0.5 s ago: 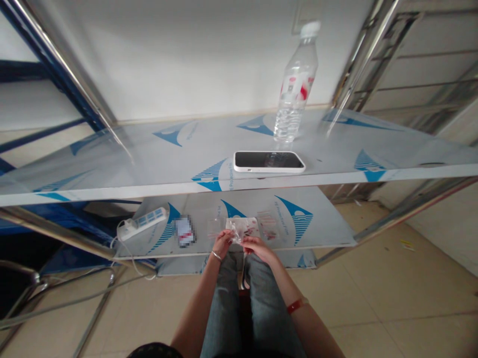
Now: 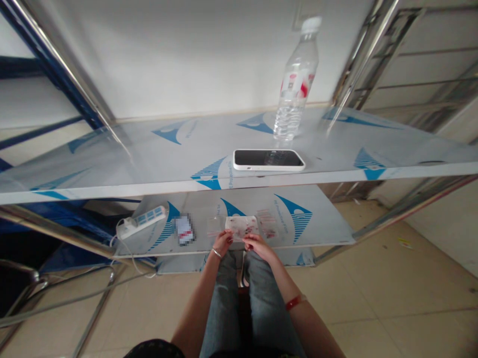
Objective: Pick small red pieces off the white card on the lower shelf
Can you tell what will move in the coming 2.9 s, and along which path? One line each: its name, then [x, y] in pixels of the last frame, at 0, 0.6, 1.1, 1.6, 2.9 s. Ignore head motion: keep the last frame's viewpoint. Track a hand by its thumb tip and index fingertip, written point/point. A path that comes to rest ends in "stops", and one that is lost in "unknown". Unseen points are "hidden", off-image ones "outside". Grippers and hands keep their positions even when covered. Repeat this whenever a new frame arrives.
right hand: [243, 241]/[245, 242] [242, 240]/[246, 245] [243, 240]/[247, 245] [242, 242]/[244, 246] [237, 243]/[244, 252]

